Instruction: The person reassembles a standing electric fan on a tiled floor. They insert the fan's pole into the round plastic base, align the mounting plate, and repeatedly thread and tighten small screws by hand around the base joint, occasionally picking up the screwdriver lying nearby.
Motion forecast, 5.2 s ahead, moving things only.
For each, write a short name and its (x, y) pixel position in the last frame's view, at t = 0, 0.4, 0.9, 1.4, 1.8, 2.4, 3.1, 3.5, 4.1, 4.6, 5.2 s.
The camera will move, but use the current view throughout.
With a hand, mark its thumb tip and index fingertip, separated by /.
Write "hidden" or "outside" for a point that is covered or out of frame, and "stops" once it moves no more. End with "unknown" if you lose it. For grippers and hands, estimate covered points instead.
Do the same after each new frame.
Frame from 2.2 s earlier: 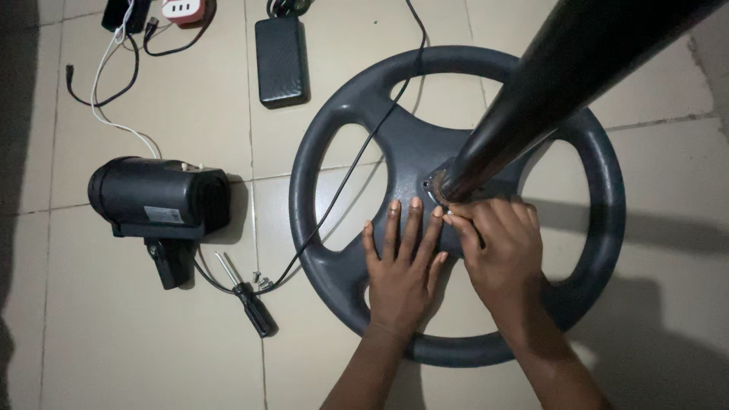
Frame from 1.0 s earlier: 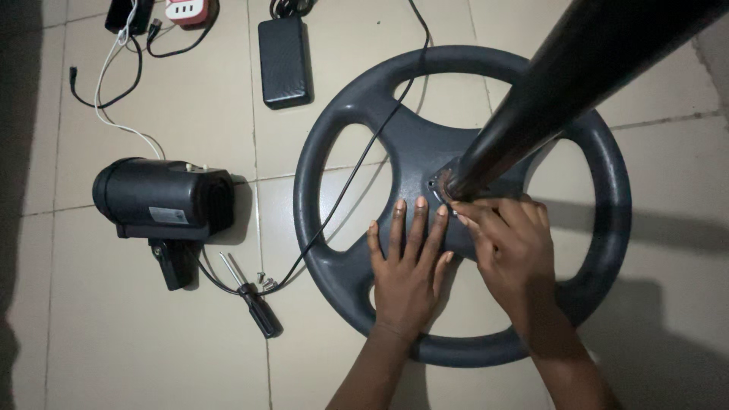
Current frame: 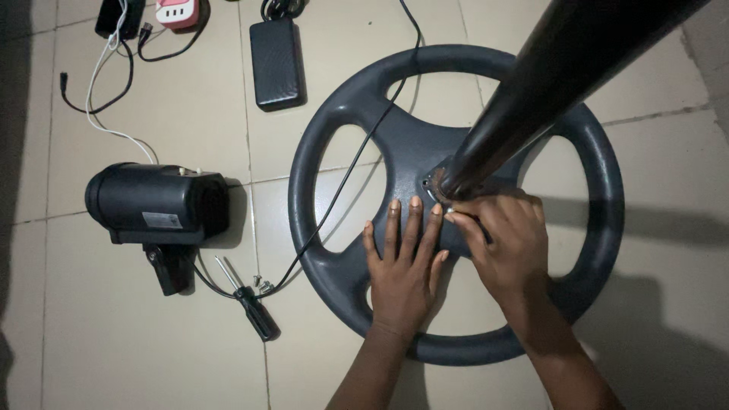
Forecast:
right hand: (456, 218)/(460, 208) (459, 219)/(456, 207) (455, 220)/(454, 205) (456, 221)/(458, 207) (466, 228)/(463, 210) (461, 238)/(459, 213) (464, 242)/(462, 217) (465, 240)/(459, 214) (471, 242)/(463, 219) (476, 244)/(464, 220) (482, 244)/(467, 224)

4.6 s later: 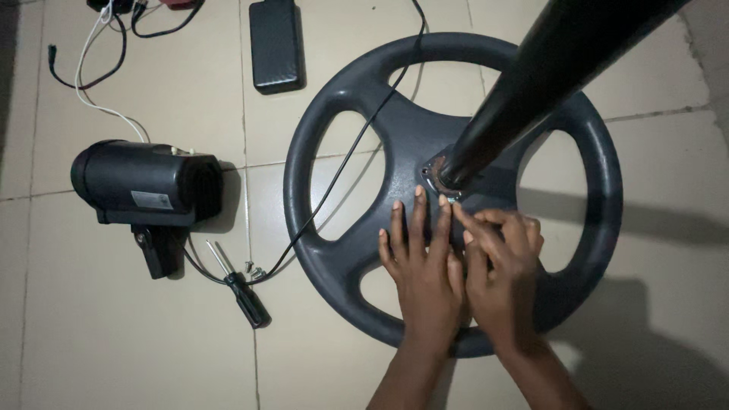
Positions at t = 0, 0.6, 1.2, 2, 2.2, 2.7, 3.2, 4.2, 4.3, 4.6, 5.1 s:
black fan pole: (542, 76) (542, 76) (542, 76) (542, 76) (542, 76) (542, 76) (542, 76) (569, 33) (569, 27) (566, 18) (584, 3)
small silver screw: (451, 199) (450, 200) (449, 200) (451, 201) (449, 199) (450, 199) (423, 171) stops
left hand: (453, 253)/(445, 203) (451, 252)/(443, 205) (452, 256)/(444, 207) (453, 254)/(445, 202) (456, 254)/(448, 205) (452, 253)/(444, 204) (419, 248)/(384, 209) (361, 225)/(354, 184) (357, 216)/(354, 173) (352, 204)/(353, 160) (385, 216)/(350, 180)
right hand: (474, 236)/(462, 211) (479, 237)/(465, 216) (475, 229)/(463, 201) (481, 240)/(463, 214) (482, 235)/(463, 206) (480, 236)/(467, 206) (496, 209)/(520, 192) (438, 260)/(514, 219) (429, 262)/(510, 221) (413, 261)/(496, 231) (483, 185)/(513, 140)

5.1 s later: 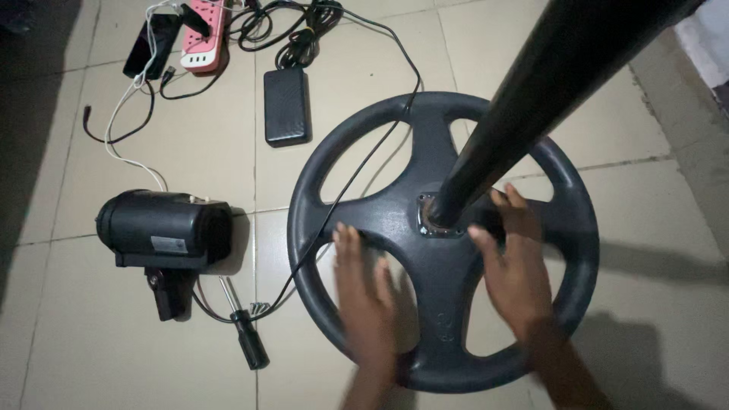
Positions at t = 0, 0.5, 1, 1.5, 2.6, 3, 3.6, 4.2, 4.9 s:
black fan pole: (535, 95) (531, 104) (533, 103) (538, 101) (541, 106) (541, 107) (537, 110) (532, 111) (532, 114)
left hand: (384, 260)/(352, 227) (467, 296)/(389, 241) (442, 295)/(382, 220) (432, 292)/(381, 217) (450, 258)/(409, 215) (449, 259)/(409, 216) (447, 260)/(408, 216) (433, 239)/(435, 192) (443, 231)/(446, 195)
right hand: (473, 232)/(498, 191) (470, 229)/(492, 192) (471, 241)/(502, 204) (467, 256)/(504, 217) (436, 231)/(433, 199) (435, 231)/(432, 200) (444, 231)/(441, 192) (451, 279)/(493, 212) (448, 283)/(492, 215)

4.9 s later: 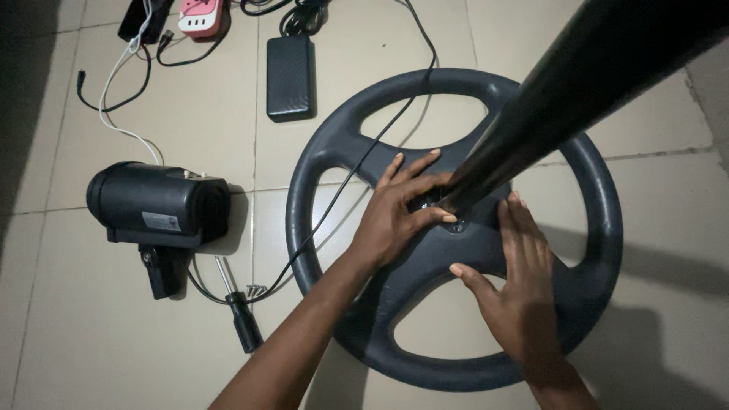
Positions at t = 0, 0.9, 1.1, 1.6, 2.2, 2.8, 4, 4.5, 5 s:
left hand: (452, 220)/(458, 180) (448, 218)/(454, 179) (450, 218)/(454, 177) (447, 218)/(454, 179) (447, 226)/(440, 165) (436, 231)/(423, 195) (437, 228)/(426, 197) (441, 228)/(425, 195) (446, 235)/(424, 192)
right hand: (455, 274)/(507, 204) (452, 273)/(504, 203) (453, 272)/(507, 204) (451, 258)/(498, 188) (451, 253)/(477, 200) (450, 254)/(477, 202) (457, 242)/(475, 208) (472, 236)/(479, 206) (469, 233)/(477, 206)

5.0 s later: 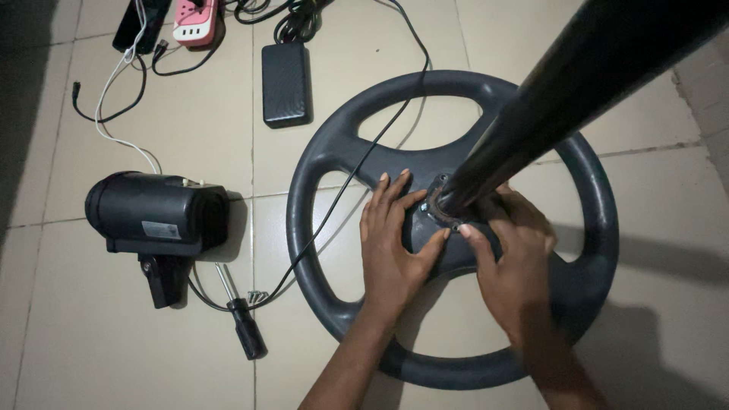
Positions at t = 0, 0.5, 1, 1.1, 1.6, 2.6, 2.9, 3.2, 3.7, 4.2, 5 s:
black fan pole: (563, 92) (561, 89) (557, 91) (556, 91) (557, 92) hidden hidden hidden hidden hidden (531, 125)
small silver screw: hidden hidden hidden hidden (263, 295) (263, 295) (251, 290) (254, 290) (260, 292) (264, 287) (487, 222)
left hand: (446, 235)/(423, 193) (448, 236)/(424, 193) (448, 237)/(425, 194) (448, 237)/(425, 194) (449, 237)/(426, 194) (243, 325)/(232, 303) (239, 324)/(226, 304) (243, 324)/(227, 303) (249, 326)/(234, 307) (252, 335)/(237, 313) (446, 331)/(450, 271)
right hand: (468, 233)/(476, 205) (450, 219)/(451, 194) (451, 219)/(455, 189) (451, 218)/(454, 188) (460, 222)/(472, 192) (242, 301)/(240, 292) (246, 291)/(249, 284) (252, 295)/(256, 284) (258, 293)/(261, 288) (257, 288)/(267, 282) (494, 231)/(497, 218)

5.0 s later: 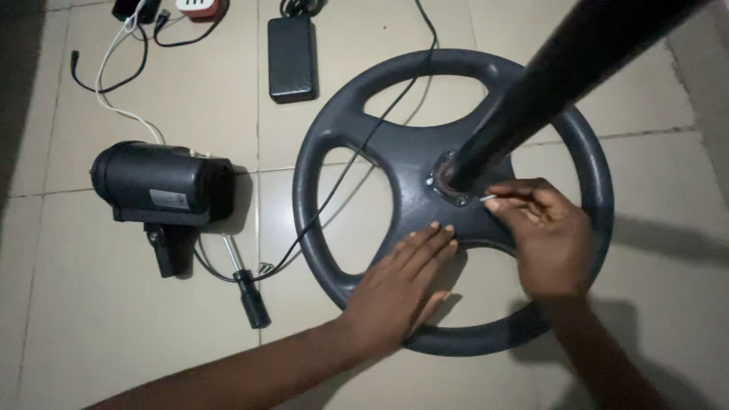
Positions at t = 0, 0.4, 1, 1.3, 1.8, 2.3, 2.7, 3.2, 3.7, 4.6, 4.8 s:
small silver screw: (487, 198) (467, 201) stops
left hand: (446, 300)/(451, 244) (450, 271)/(457, 226) (445, 268)/(456, 226) stops
right hand: (495, 205)/(498, 193) (479, 206)/(479, 198) (472, 212)/(469, 202) (469, 217)/(463, 201) (473, 208)/(461, 191) (467, 211)/(469, 196) (471, 208)/(469, 195) (465, 208)/(467, 196) (466, 210)/(471, 196) (468, 209)/(470, 199) (472, 211)/(468, 196)

